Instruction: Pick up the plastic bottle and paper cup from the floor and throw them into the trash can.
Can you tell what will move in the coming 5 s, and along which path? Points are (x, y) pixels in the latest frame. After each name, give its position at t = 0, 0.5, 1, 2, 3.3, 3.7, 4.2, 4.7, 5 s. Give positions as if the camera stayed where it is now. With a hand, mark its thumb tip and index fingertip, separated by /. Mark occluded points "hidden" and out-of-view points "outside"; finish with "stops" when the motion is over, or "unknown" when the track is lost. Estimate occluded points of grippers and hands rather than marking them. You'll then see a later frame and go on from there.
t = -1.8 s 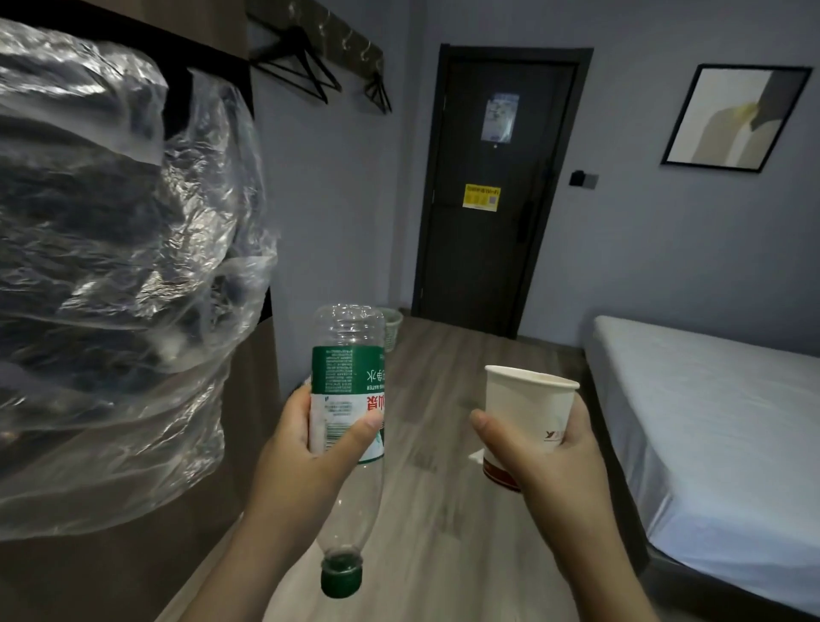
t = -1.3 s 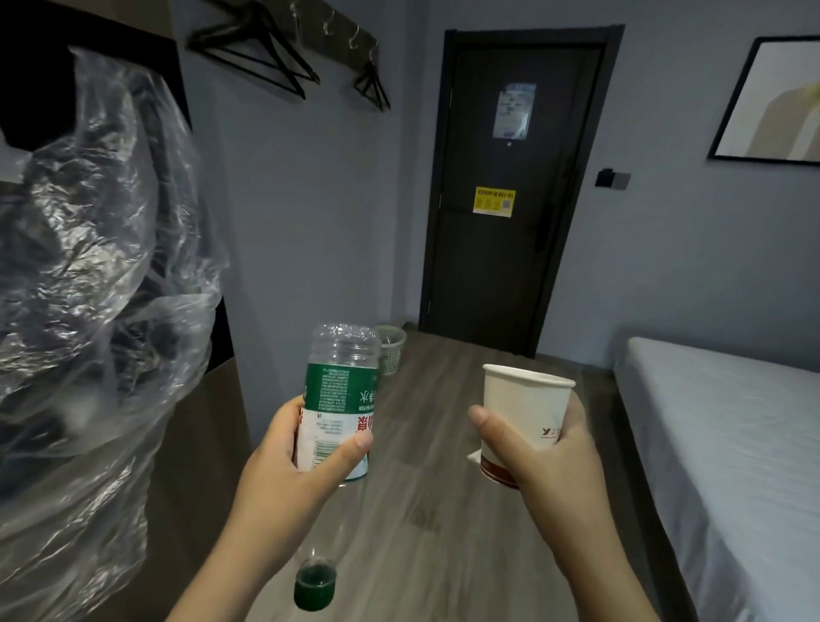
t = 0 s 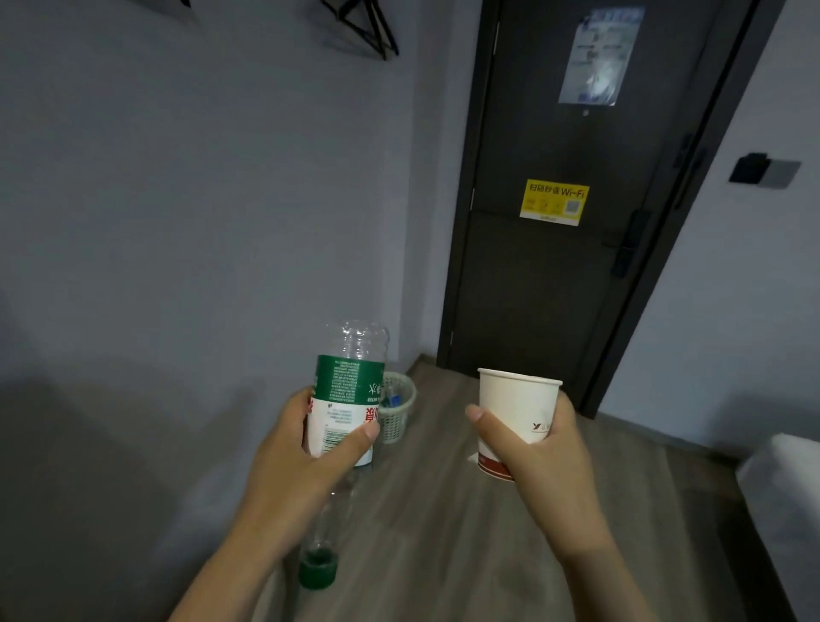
clear plastic bottle with green label and cap: (340, 449) (365, 355) (369, 315) (375, 380) (383, 405) stops
white paper cup with red base stripe: (515, 422) (466, 318) (442, 284) (430, 343) (392, 397) (353, 417) (335, 425) stops
left hand: (376, 431)/(347, 400) (386, 315)/(374, 310) (386, 278)/(375, 273) (395, 345)/(381, 350) (357, 395)/(351, 395) (331, 411)/(324, 413) (321, 412)/(315, 414) (321, 372)/(313, 375) (314, 317)/(306, 315)
right hand: (473, 411)/(514, 384) (442, 310)/(462, 297) (423, 271)/(437, 265) (417, 327)/(428, 328) (383, 385)/(391, 379) (349, 403)/(358, 393) (350, 405)/(351, 402) (349, 367)/(346, 366) (339, 303)/(331, 300)

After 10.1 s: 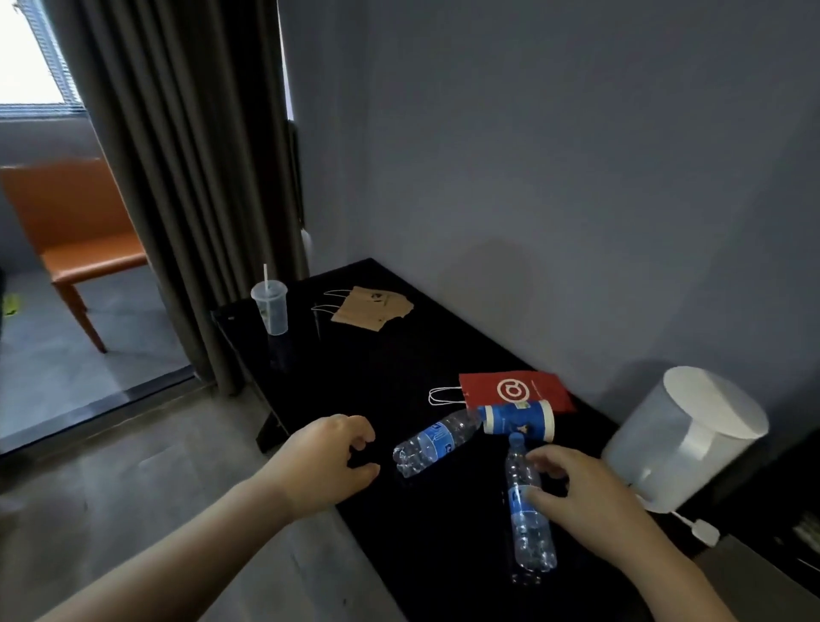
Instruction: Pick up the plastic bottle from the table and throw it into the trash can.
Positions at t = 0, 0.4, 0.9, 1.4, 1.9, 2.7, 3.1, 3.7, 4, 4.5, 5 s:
clear plastic bottle with blue label and cap: (437, 442) (437, 442) (437, 443) (433, 459) (430, 465) (466, 370) (553, 331) (678, 385) (739, 423) outside outside
clear plastic bottle with blue label and cap: (528, 505) (528, 505) (526, 506) (523, 524) (513, 531) (550, 443) (645, 412) outside outside outside hidden
left hand: (383, 463)/(380, 431) (403, 394)/(403, 376) (446, 415)/(444, 401) (450, 435)/(445, 419) (445, 446)/(442, 429) (466, 355)/(465, 338) (539, 313)/(544, 297) (642, 360)/(672, 346) (697, 401)/(746, 381) (794, 612)/outside unknown
right hand: (520, 492)/(518, 457) (516, 448)/(518, 430) (527, 467)/(538, 460) (514, 482)/(543, 479) (500, 491)/(531, 490) (520, 402)/(546, 402) (601, 358)/(632, 353) (737, 463)/(810, 475) (815, 558)/outside unknown

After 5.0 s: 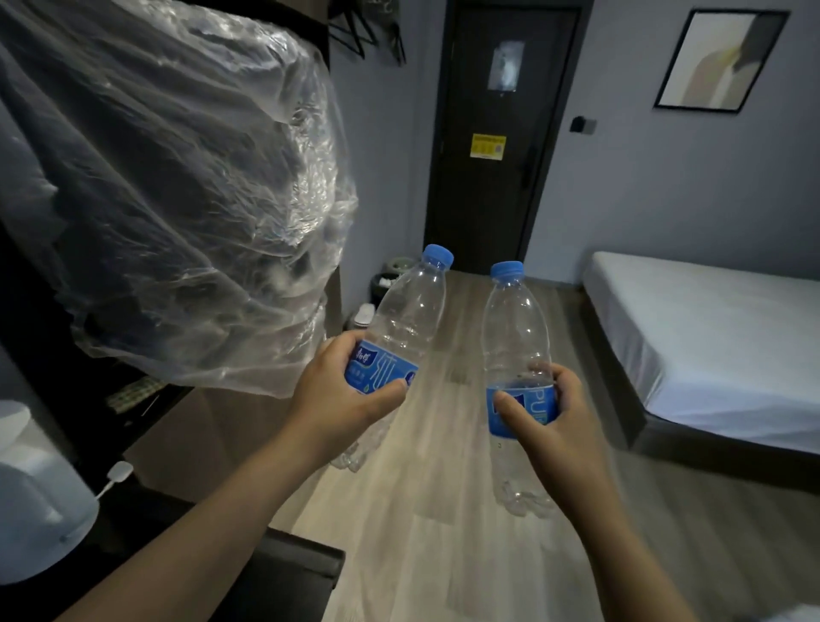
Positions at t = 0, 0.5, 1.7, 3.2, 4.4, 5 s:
clear plastic bottle with blue label and cap: (384, 364) (505, 317) (535, 203) (469, 170) (421, 175) (412, 195)
clear plastic bottle with blue label and cap: (519, 395) (637, 342) (601, 197) (506, 161) (449, 170) (434, 182)
left hand: (405, 387)/(387, 343) (537, 331)/(522, 301) (547, 203)/(545, 188) (479, 167)/(471, 166) (425, 173)/(424, 169) (416, 191)/(410, 193)
right hand: (496, 396)/(525, 364) (609, 347)/(633, 322) (590, 204)/(604, 194) (501, 165)/(506, 161) (446, 171)/(448, 170) (430, 182)/(432, 183)

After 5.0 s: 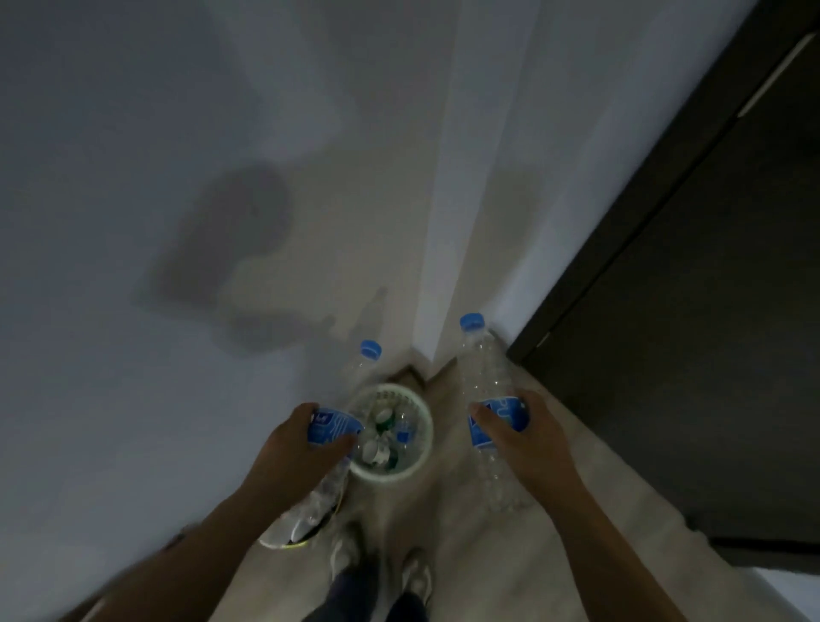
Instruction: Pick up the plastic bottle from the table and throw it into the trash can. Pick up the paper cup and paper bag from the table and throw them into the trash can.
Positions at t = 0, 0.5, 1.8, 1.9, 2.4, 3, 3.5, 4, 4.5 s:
clear plastic bottle with blue label and cap: (333, 430) (356, 438) (380, 417) (383, 409) (383, 409) (383, 409) hidden hidden hidden
clear plastic bottle with blue label and cap: (495, 417) (463, 434) (423, 463) (413, 463) (381, 424) (374, 407) hidden hidden hidden
left hand: (353, 432)/(327, 414) (373, 432)/(358, 440) (365, 416)/(358, 402) (358, 420)/(353, 406) (340, 421)/(337, 412) (319, 379)/(314, 364) (73, 441)/(45, 399) unknown
right hand: (474, 405)/(495, 394) (449, 418)/(470, 420) (410, 445)/(428, 459) (401, 444)/(415, 459) (390, 425)/(402, 431) (410, 410)/(406, 394) (255, 352)/(217, 306) unknown

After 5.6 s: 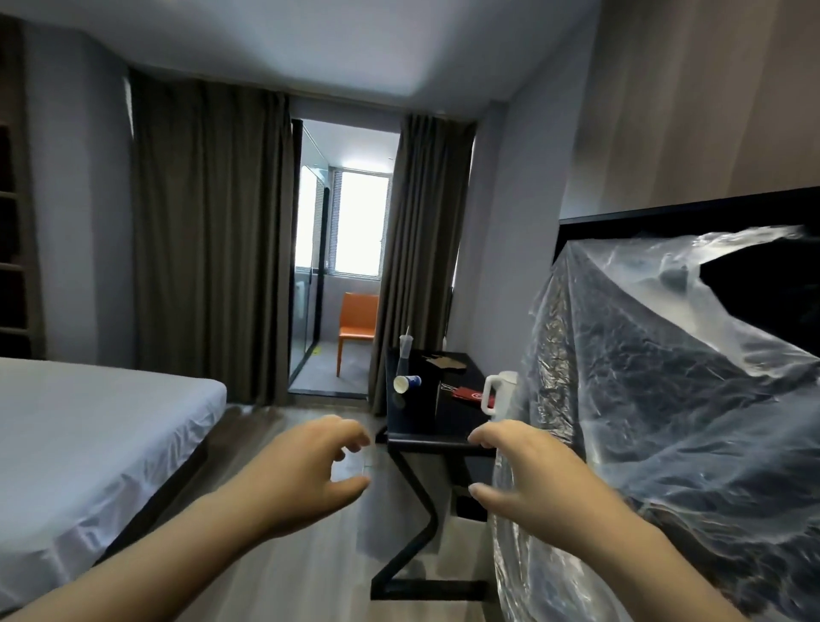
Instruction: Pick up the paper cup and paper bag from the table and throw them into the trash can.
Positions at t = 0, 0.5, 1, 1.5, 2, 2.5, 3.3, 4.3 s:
left hand: (376, 475)/(379, 441) (334, 392)/(339, 376) (362, 348)/(365, 338) (364, 339)/(367, 333) (361, 331)/(366, 328) (384, 326)/(387, 323) (409, 338)/(412, 338) (416, 376)/(418, 373)
right hand: (462, 477)/(458, 429) (387, 402)/(390, 378) (403, 357)/(404, 342) (396, 346)/(399, 335) (391, 341)/(398, 333) (414, 335)/(420, 332) (430, 345)/(440, 343) (430, 366)/(441, 368)

